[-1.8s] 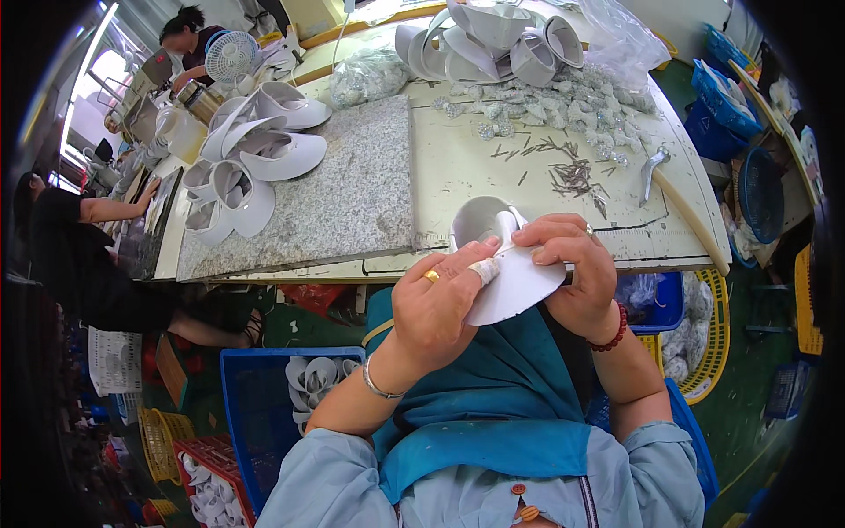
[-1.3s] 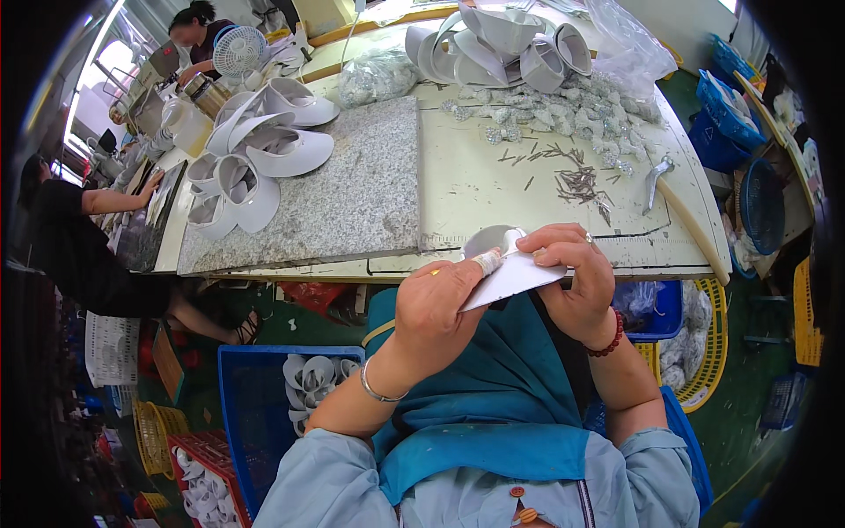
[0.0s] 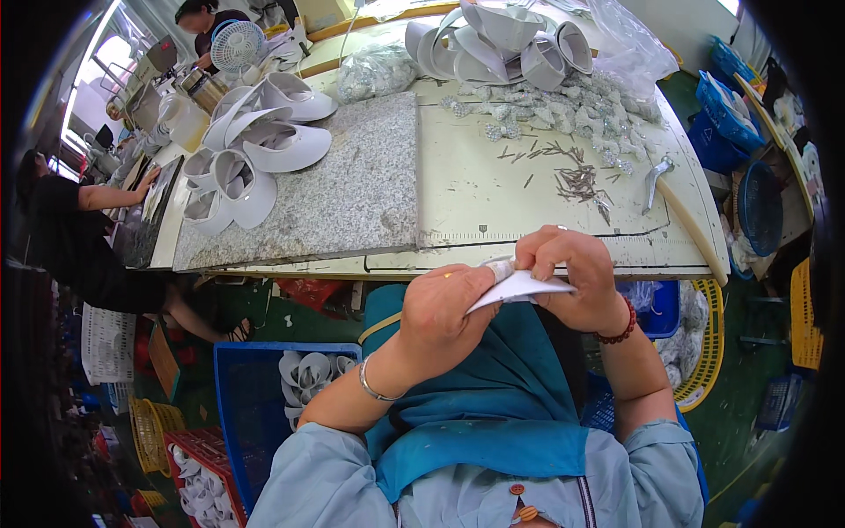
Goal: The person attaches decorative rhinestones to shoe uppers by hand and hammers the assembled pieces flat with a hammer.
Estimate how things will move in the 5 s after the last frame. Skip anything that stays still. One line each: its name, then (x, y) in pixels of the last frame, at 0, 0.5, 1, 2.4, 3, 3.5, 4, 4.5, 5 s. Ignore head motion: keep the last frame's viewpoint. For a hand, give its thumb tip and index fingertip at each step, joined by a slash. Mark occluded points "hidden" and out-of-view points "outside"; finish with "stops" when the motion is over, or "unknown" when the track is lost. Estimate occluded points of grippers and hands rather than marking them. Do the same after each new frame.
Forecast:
white shoe upper: (512, 281) (509, 275) (484, 251) (379, 194) (384, 196) (384, 194) (386, 194) (377, 190) (378, 189)
wooden-handled hammer: (677, 203) (677, 203) (677, 203) (677, 203) (677, 203) (679, 200) (547, 181) (459, 189) (452, 183)
left hand: (500, 297)/(499, 272) (501, 293)/(496, 272) (479, 268)/(471, 248) (405, 252)/(382, 219) (380, 229)/(382, 213) (379, 233)/(380, 220) (381, 224)/(380, 212) (382, 215)/(380, 206) (382, 217)/(382, 208)
right hand: (521, 292)/(540, 275) (513, 286)/(538, 278) (503, 257)/(514, 243) (424, 247)/(400, 205) (633, 188)/(628, 163) (675, 200)/(676, 181) (530, 163)/(524, 177) (434, 168)/(438, 189) (428, 174)/(439, 187)

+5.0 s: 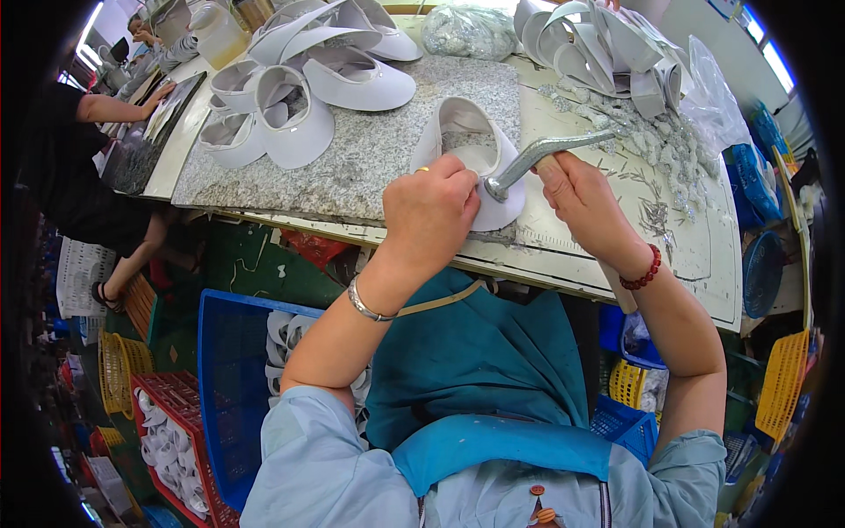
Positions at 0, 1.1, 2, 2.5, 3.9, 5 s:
wooden-handled hammer: (562, 182) (548, 193) (547, 183) (534, 175) (537, 182) (540, 164)
left hand: (469, 193)/(471, 184) (470, 192)/(469, 184) (470, 208)/(464, 194) (471, 209)/(465, 198) (492, 224)/(469, 186) (489, 222)/(466, 185)
right hand: (541, 165)/(539, 179) (538, 150)/(525, 175) (528, 146)/(526, 172) (516, 149)/(517, 154) (527, 188)/(515, 178) (527, 175)/(513, 166)

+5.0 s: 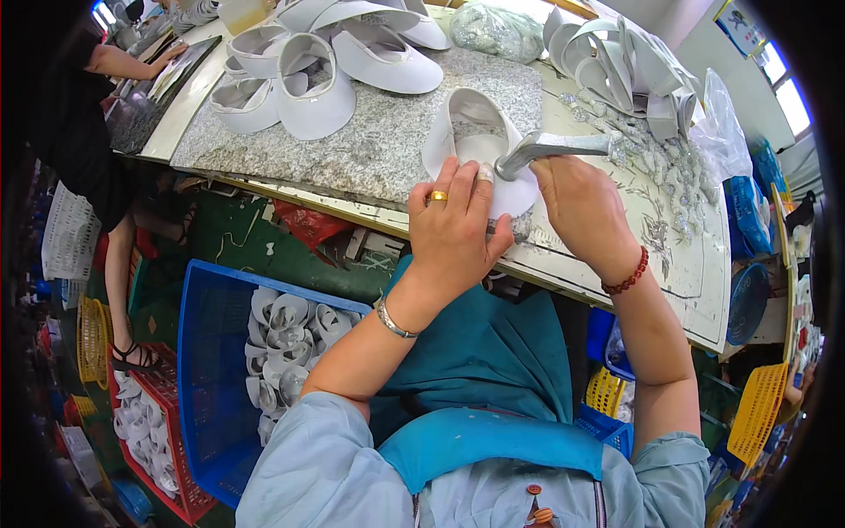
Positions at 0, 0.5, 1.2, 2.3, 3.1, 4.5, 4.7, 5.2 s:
white shoe upper: (481, 152) (484, 154) (487, 155) (495, 158) (478, 45) hidden hidden hidden
wooden-handled hammer: (565, 168) (575, 174) (576, 161) (708, 254) (703, 289) stops
left hand: (502, 218)/(484, 178) (498, 217)/(492, 178) (500, 218)/(484, 177) (494, 220)/(502, 180) (464, 63)/(469, 44) (571, 43)/(566, 14) (563, 45)/(558, 21) (577, 25)/(568, 25)
right hand: (547, 177)/(533, 167) (553, 178)/(541, 167) (551, 170)/(535, 156) (702, 242)/(699, 235) (687, 276)/(695, 262) (677, 256)/(682, 252) stops

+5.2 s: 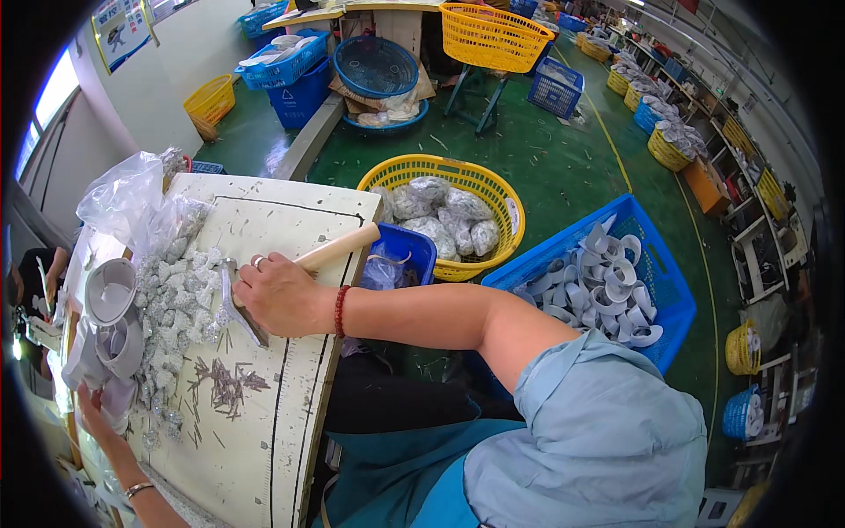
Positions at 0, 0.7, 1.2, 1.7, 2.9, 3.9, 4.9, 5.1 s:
white shoe upper: hidden hidden hidden (88, 446) outside outside stops
bunch of nested white shoe uppers: (90, 366) (92, 367) (100, 391) (113, 422) (108, 428) stops
silver rhinestone bow: hidden hidden hidden hidden hidden (153, 404) (186, 447) (190, 446)
right hand: (258, 307)/(254, 293) (253, 308)/(250, 296) (251, 308)/(248, 296) (232, 309)/(211, 290) (234, 390)/(218, 378) (230, 377)/(229, 374) (224, 381)/(224, 375) (219, 380)/(220, 373)

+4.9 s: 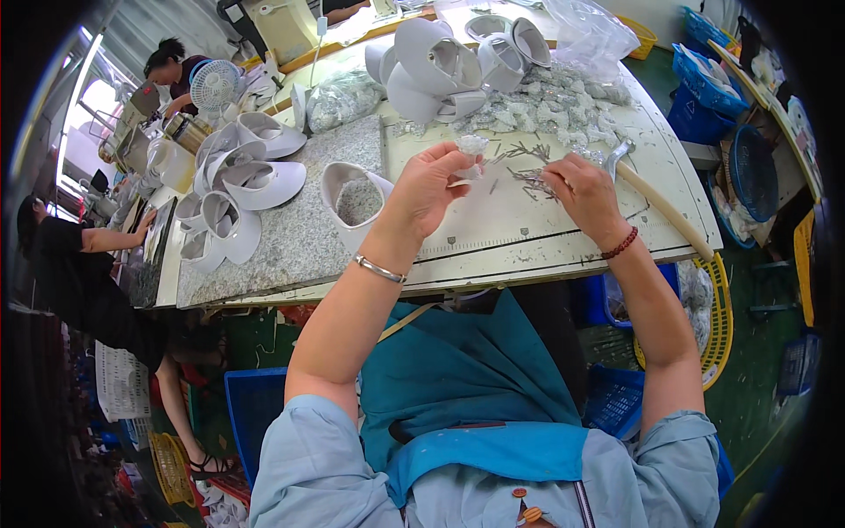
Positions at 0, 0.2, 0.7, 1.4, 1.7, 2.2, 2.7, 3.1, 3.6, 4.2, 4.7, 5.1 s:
silver rhinestone bow: (470, 154) (474, 159) (491, 189) (487, 190) (489, 191) (489, 195) (491, 202) (495, 205) (489, 205) (496, 213) (496, 205) (497, 201)
small metal fastening pin: hidden (542, 172) (535, 175) (504, 194) (504, 195) hidden hidden hidden hidden hidden hidden hidden
left hand: (466, 155)/(473, 150) (475, 166)/(476, 161) (487, 182)/(495, 177) (476, 192)/(488, 188) (480, 194)/(491, 187) (475, 193)/(491, 192) (476, 198)/(493, 199) (481, 202)/(492, 204) (491, 213)/(490, 211) (497, 217)/(497, 218) (498, 210)/(500, 210) (481, 225)/(480, 213)
right hand: (547, 176)/(550, 175) (548, 171)/(549, 170) (543, 172)/(550, 177) (515, 192)/(521, 205) (515, 192)/(520, 204) (514, 189)/(514, 208) (510, 191)/(510, 209) (508, 197)/(511, 213) (502, 206)/(511, 217) (505, 219)/(512, 226) (511, 213)/(515, 215) (508, 197)/(512, 195)

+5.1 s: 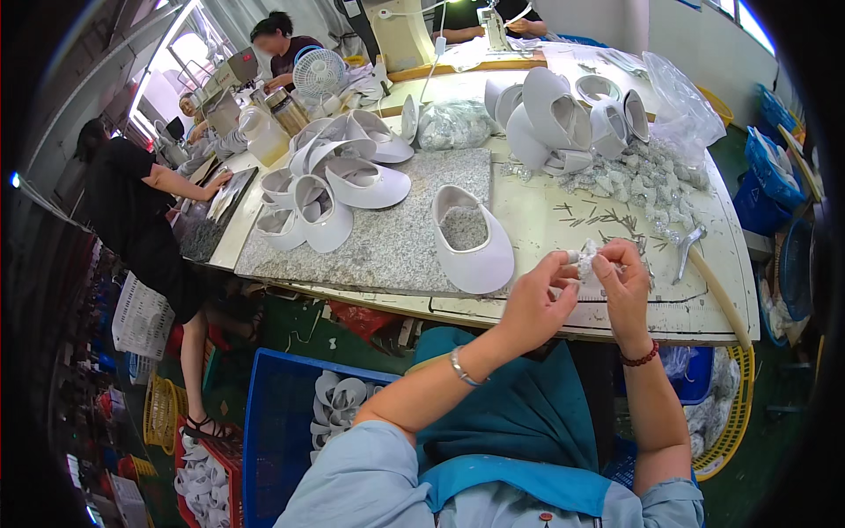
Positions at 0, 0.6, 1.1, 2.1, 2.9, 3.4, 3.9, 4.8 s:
white shoe upper: (473, 239) (485, 240) (551, 264) (566, 273) (572, 266) (566, 265) (558, 266) (561, 273)
silver rhinestone bow: (588, 260) (590, 292) (566, 272) (574, 285) (565, 275) (568, 280) (575, 274) (575, 291)
left hand: (571, 279)/(570, 267) (503, 270)/(492, 236) (551, 259)/(555, 247) (556, 274)/(562, 248) (539, 271)/(559, 237) (557, 280)/(558, 262) (556, 277)/(557, 264) (543, 270)/(552, 265)
right hand: (597, 258)/(600, 257) (597, 286)/(600, 281) (569, 287)/(581, 276) (572, 277)/(581, 272) (570, 276)/(570, 258) (577, 270)/(572, 254) (568, 285)/(574, 260) (563, 281)/(574, 274)

